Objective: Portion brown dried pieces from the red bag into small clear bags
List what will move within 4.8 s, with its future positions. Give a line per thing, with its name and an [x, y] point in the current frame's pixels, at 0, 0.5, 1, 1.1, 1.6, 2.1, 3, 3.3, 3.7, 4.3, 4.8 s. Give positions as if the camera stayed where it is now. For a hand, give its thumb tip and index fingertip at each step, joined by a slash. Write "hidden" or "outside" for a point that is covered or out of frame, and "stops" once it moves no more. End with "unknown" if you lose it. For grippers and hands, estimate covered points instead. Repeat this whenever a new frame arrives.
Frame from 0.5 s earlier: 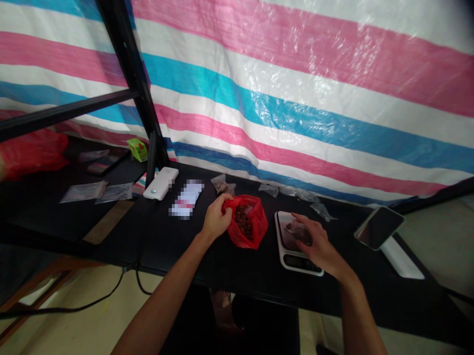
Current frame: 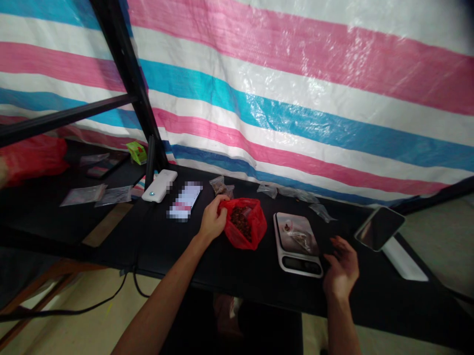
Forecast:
small clear zip bag: [298, 237] [298, 237] [298, 237] [298, 237] [257, 217] [297, 235] [255, 222] [262, 225] [295, 233] [300, 236] [305, 238]
left hand: [223, 209]/[230, 202] [220, 207]/[227, 201] [221, 209]/[227, 202] [222, 209]/[229, 202] [223, 211]/[230, 204] [222, 209]/[229, 202] [223, 211]/[230, 204] [223, 211]/[230, 204] [224, 211]/[230, 204] [226, 214]/[236, 206] [233, 220]/[239, 210]
right hand: [328, 250]/[339, 238] [330, 236]/[328, 228] [299, 203]/[297, 201] [299, 203]/[297, 201] [258, 217]/[250, 212] [294, 238]/[298, 226] [258, 226]/[252, 217] [262, 229]/[257, 218] [290, 237]/[295, 218] [273, 227]/[267, 217] [303, 240]/[307, 225]

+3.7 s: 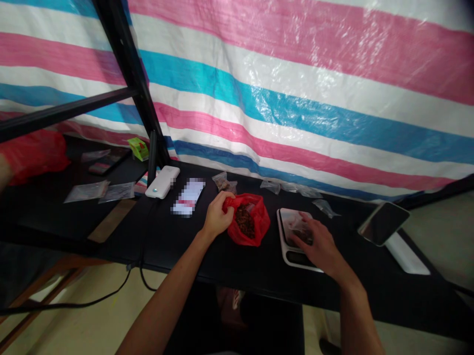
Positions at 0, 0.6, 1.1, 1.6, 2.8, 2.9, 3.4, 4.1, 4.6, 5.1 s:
red plastic bag of dried pieces: [248, 220] [253, 215] [258, 219] [256, 224] stops
small clear zip bag: [299, 229] [305, 231] [311, 234] [305, 232] [248, 197] stops
left hand: [229, 207]/[235, 200] [230, 209]/[241, 202] [237, 215]/[244, 206] [229, 200]/[231, 194] [244, 182]/[244, 186] [243, 183]/[244, 188] [244, 190]/[246, 192] [247, 189]/[248, 191] stops
right hand: [295, 233]/[300, 214] [278, 222]/[272, 213] [309, 236]/[313, 221] [312, 239]/[319, 223] [250, 189]/[253, 171] [254, 187]/[255, 173] [260, 191]/[259, 181] [259, 188]/[260, 175] [257, 188]/[257, 179] [258, 189]/[262, 176]

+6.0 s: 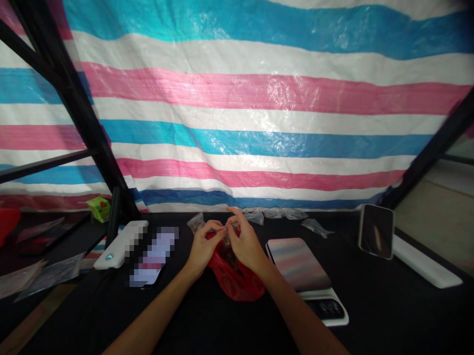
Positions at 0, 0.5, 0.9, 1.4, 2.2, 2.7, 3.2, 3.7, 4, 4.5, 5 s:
red plastic bag of dried pieces: [237, 274] [237, 274] [237, 274] [237, 274] [237, 274] [237, 274] [237, 274] [237, 274] [237, 274] [238, 265] [225, 255]
small clear zip bag: [226, 240] [209, 222] [207, 221] [209, 224] [206, 225] stops
small clear zip bag: [255, 217] [255, 217] [255, 217] [255, 217] [255, 217] [241, 216] [229, 234] [221, 230] [223, 231] [220, 233] [260, 307]
white digital kitchen scale: [304, 278] [304, 278] [304, 278] [304, 278] [304, 278] [304, 278] [304, 278] [303, 281] [295, 258] [297, 252] [297, 252]
left hand: [227, 229]/[225, 233] [202, 213]/[203, 214] [209, 222]/[207, 212] [206, 224]/[210, 219] [212, 236]/[219, 236] [227, 245]/[234, 247] [228, 240]/[231, 227] [222, 234]/[224, 233] [222, 236]/[224, 233] [217, 239]/[226, 225] [248, 305]/[250, 297]
right hand: [230, 226]/[227, 208] [241, 221]/[237, 216] [238, 227]/[240, 225] [243, 227]/[244, 228] [252, 226]/[252, 217] [253, 213]/[248, 211] [255, 271]/[250, 240] [322, 310]/[307, 270] [315, 286]/[304, 256] [256, 251]/[249, 255] [250, 257]/[234, 247]

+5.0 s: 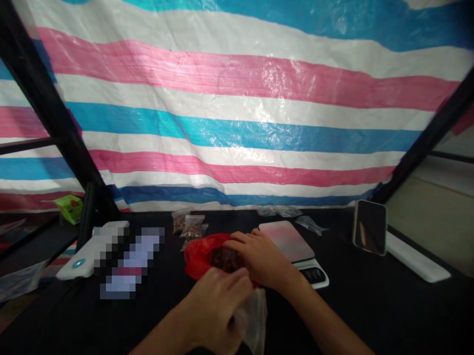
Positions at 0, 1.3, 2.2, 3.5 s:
red plastic bag of dried pieces: [215, 258] [218, 254] [232, 267] [232, 267]
small clear zip bag: [253, 320] [258, 318] [225, 243] [229, 241]
left hand: [240, 315]/[242, 306] [246, 324]/[251, 308] [224, 250]/[228, 239] [227, 250]/[226, 230]
right hand: [242, 260]/[225, 248] [244, 256]/[226, 253] [241, 242]/[230, 231] [233, 246]/[228, 234]

